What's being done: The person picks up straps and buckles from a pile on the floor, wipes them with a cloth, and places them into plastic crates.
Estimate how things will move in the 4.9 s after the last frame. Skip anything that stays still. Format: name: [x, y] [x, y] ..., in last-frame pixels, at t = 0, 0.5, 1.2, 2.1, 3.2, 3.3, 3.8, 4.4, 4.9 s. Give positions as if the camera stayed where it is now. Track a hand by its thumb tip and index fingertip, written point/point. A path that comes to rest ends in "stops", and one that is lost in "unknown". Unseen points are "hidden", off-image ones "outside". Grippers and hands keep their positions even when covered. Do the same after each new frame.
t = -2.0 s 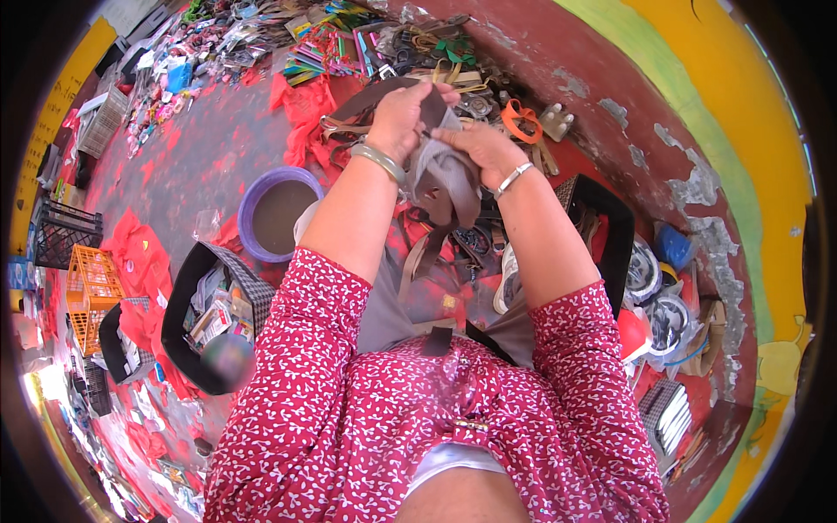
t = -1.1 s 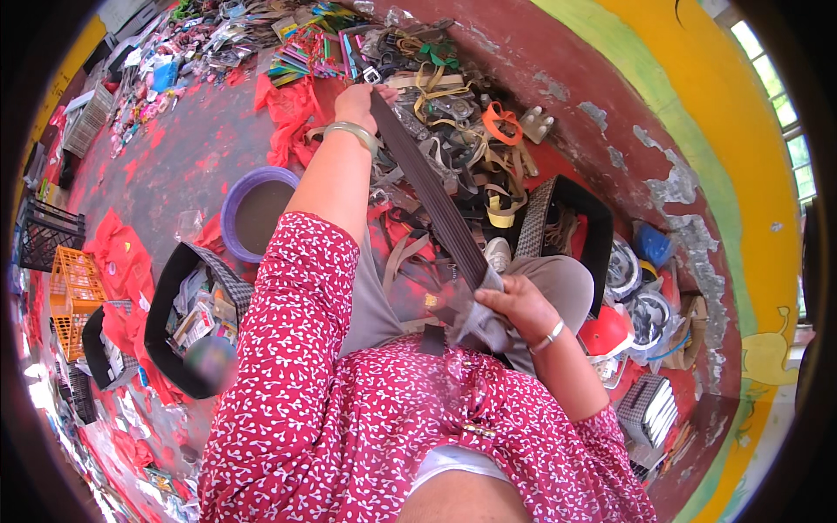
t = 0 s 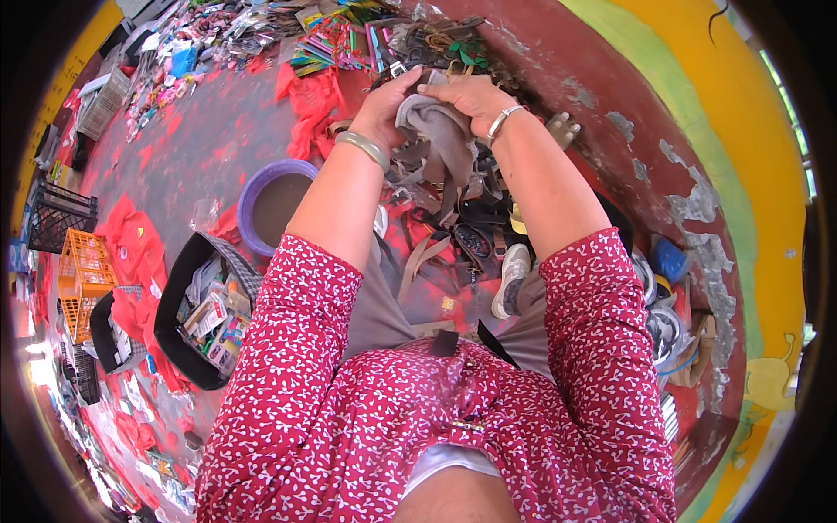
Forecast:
dark brown webbing belt with ring buckle: [421, 81] [415, 118] [474, 155] [427, 136] [461, 188] [461, 193] [462, 206] [453, 210] [467, 125]
grey wiping cloth: [438, 141] [442, 204] [510, 275] [573, 216] [487, 147] [488, 152] [488, 164] [469, 151] [467, 176]
left hand: [417, 66]/[443, 79] [394, 74]/[413, 79] [425, 90]/[434, 111] [429, 83]/[450, 98] [490, 133]/[496, 120] [487, 137]/[495, 125] [481, 110]/[485, 100] [467, 94]/[476, 95] [467, 98]/[474, 103]
right hand: [419, 87]/[415, 88] [426, 161]/[423, 168] [519, 222]/[506, 229] [599, 204]/[582, 192] [492, 121]/[489, 107] [488, 123]/[490, 104] [487, 120]/[488, 108] [466, 121]/[461, 116] [466, 157]/[458, 152]

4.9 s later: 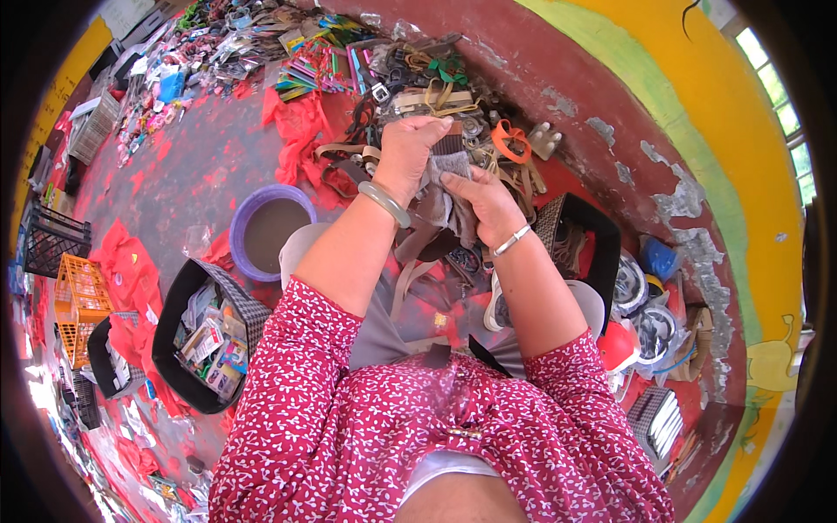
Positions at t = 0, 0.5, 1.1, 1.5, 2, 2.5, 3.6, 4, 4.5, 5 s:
dark brown webbing belt with ring buckle: [445, 146] [457, 175] [462, 189] [469, 215] [502, 199] [473, 158] [459, 228] [476, 165] [451, 222] [458, 214]
grey wiping cloth: [447, 196] [453, 260] [556, 173] [517, 196] [527, 201] [529, 186] [482, 208] [479, 218] [481, 287] [513, 319]
left hand: [443, 120]/[450, 123] [445, 114]/[460, 122] [479, 165]/[487, 168] [497, 208]/[494, 211] [500, 208]/[497, 213] [476, 142]/[481, 151] [494, 148]/[502, 154] [481, 150]/[490, 156] [432, 163]/[447, 152] [341, 34]/[369, 32]
right hand: [445, 178]/[437, 173] [455, 241]/[447, 239] [584, 180]/[565, 158] [522, 175]/[517, 166] [552, 170]/[544, 166] [574, 174]/[550, 154] [475, 177]/[469, 176] [471, 193]/[466, 184] [461, 283]/[458, 277] [502, 318]/[498, 308]

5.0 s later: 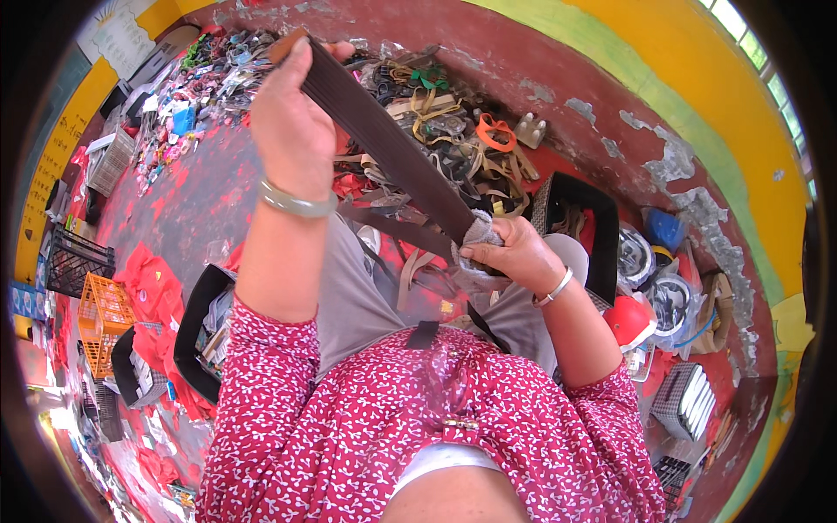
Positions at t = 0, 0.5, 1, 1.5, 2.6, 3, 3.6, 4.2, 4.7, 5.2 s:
dark brown webbing belt with ring buckle: [392, 150] [339, 138] [392, 153] [434, 152] [425, 167] [420, 187] [435, 163] [427, 169] [412, 160] [457, 163]
grey wiping cloth: [477, 255] [488, 258] [489, 226] [447, 207] [459, 253] [502, 307] [454, 201] [460, 230] [463, 200] [501, 206]
left hand: [295, 48]/[312, 44] [169, 34]/[178, 28] [272, 107]/[292, 113] [432, 139]/[463, 159] [386, 94]/[411, 101] [343, 85]/[365, 89] [434, 151]/[465, 176] [401, 133]/[433, 136] [395, 136]/[393, 124] [428, 169]/[440, 190]
right hand: [465, 253]/[463, 248] [477, 264]/[479, 261] [481, 191]/[472, 189] [439, 165]/[432, 166] [448, 241]/[447, 248] [488, 297]/[488, 299] [455, 165]/[448, 173] [459, 195]/[449, 199] [471, 191]/[459, 183] [510, 169]/[499, 165]

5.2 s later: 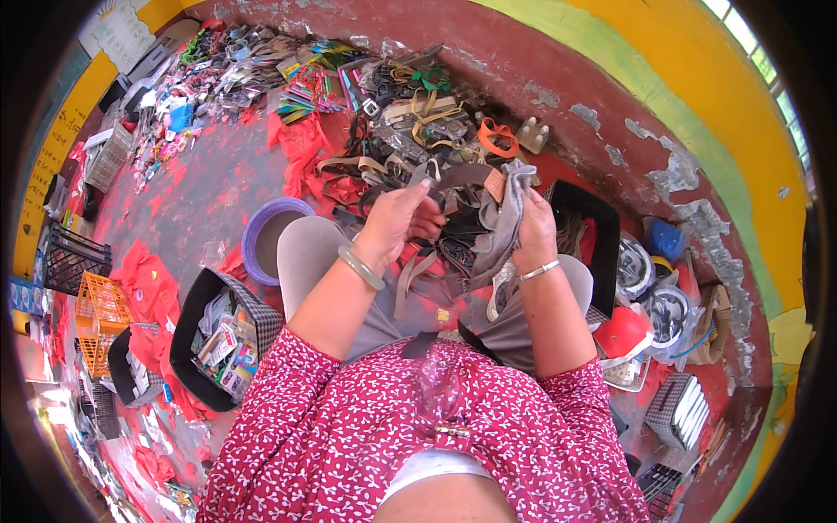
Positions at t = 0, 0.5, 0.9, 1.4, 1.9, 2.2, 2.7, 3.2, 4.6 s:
dark brown webbing belt with ring buckle: [458, 177] [447, 209] [428, 194] [436, 216] [412, 236] [420, 239] [428, 219] [413, 144] [442, 191]
grey wiping cloth: [502, 222] [515, 211] [478, 222] [448, 219] [640, 330] [632, 374] [578, 394] hidden hidden
left hand: [427, 182]/[439, 205] [445, 215]/[449, 209] [435, 198]/[440, 190] [436, 216]/[441, 214] [408, 209]/[418, 205] [416, 213]/[427, 208] [420, 207]/[434, 190] [396, 112]/[420, 94] [415, 178]/[430, 156]
right hand: [512, 184]/[502, 179] [542, 179]/[526, 173] [518, 191]/[492, 182] [455, 225]/[452, 206] [667, 330]/[668, 317] [655, 366]/[656, 358] [575, 411]/[572, 413] [512, 251]/[523, 207] [484, 167]/[467, 171]

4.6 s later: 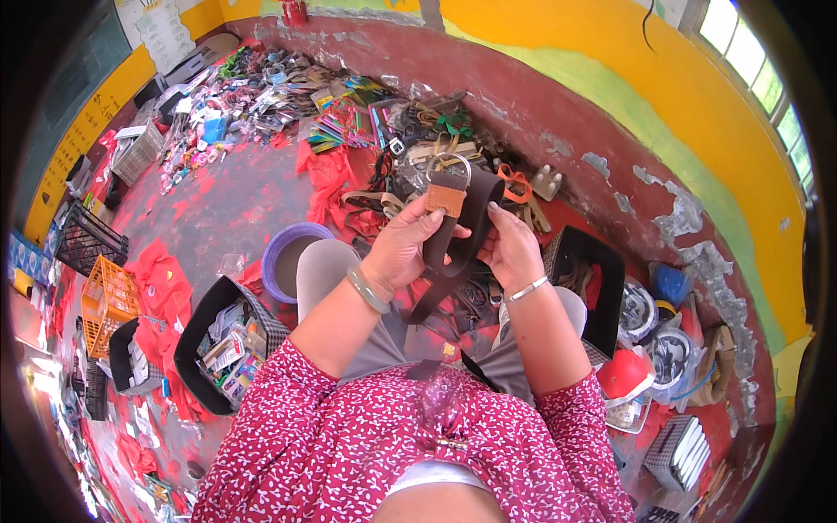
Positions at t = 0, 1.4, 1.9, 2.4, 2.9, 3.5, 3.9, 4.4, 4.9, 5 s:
dark brown webbing belt with ring buckle: [458, 222] [445, 249] [446, 257] [448, 261] [451, 265] [454, 226] [430, 183] [433, 217] [454, 238] [453, 238]
left hand: [436, 208]/[450, 191] [429, 222]/[441, 200] [437, 235]/[444, 205] [454, 244]/[438, 189] [448, 249]/[435, 183] [454, 188]/[469, 194] [410, 116]/[448, 122] [401, 155]/[431, 161] [459, 224]/[473, 208] [458, 224]/[474, 204]
right hand: [496, 205]/[481, 208] [471, 230]/[457, 225] [464, 235]/[451, 225] [464, 237]/[451, 223] [460, 243]/[453, 236] [479, 216]/[464, 202] [431, 277]/[422, 266] [484, 232]/[469, 234] [480, 217]/[465, 214] [482, 216]/[467, 209]

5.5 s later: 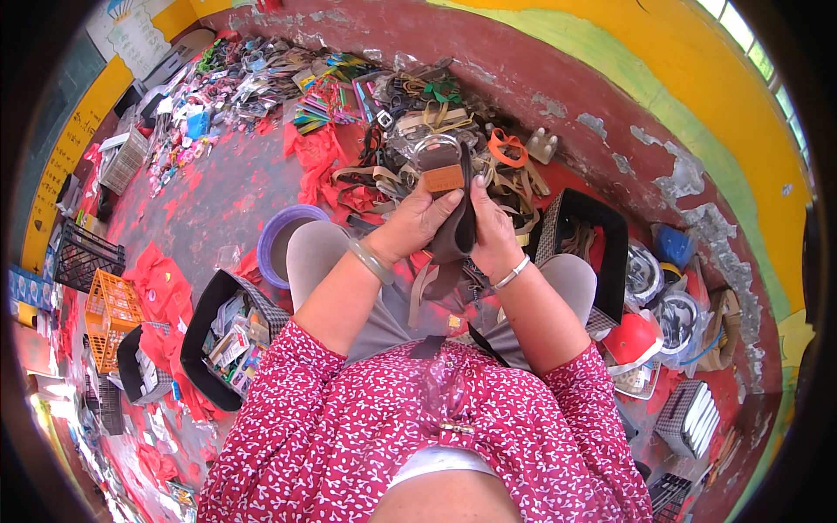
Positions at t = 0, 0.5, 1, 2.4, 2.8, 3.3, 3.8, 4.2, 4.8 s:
dark brown webbing belt with ring buckle: [452, 207] [445, 179] [394, 126] [444, 232] [448, 230] [447, 228] [446, 234] [446, 231] [454, 230]
left hand: [457, 192]/[462, 166] [435, 146]/[457, 146] [360, 75]/[398, 78] [451, 229]/[460, 215] [451, 227]/[442, 180] [450, 231]/[442, 185] [433, 224]/[425, 187] [436, 222]/[435, 186] [441, 224]/[444, 199]
right hand: [479, 181]/[448, 182] [480, 165]/[447, 182] [456, 238]/[449, 227] [462, 194]/[455, 187] [472, 203]/[467, 197] [476, 193]/[468, 194] [498, 183]/[490, 179] [489, 187]/[481, 182] [488, 188]/[481, 179]

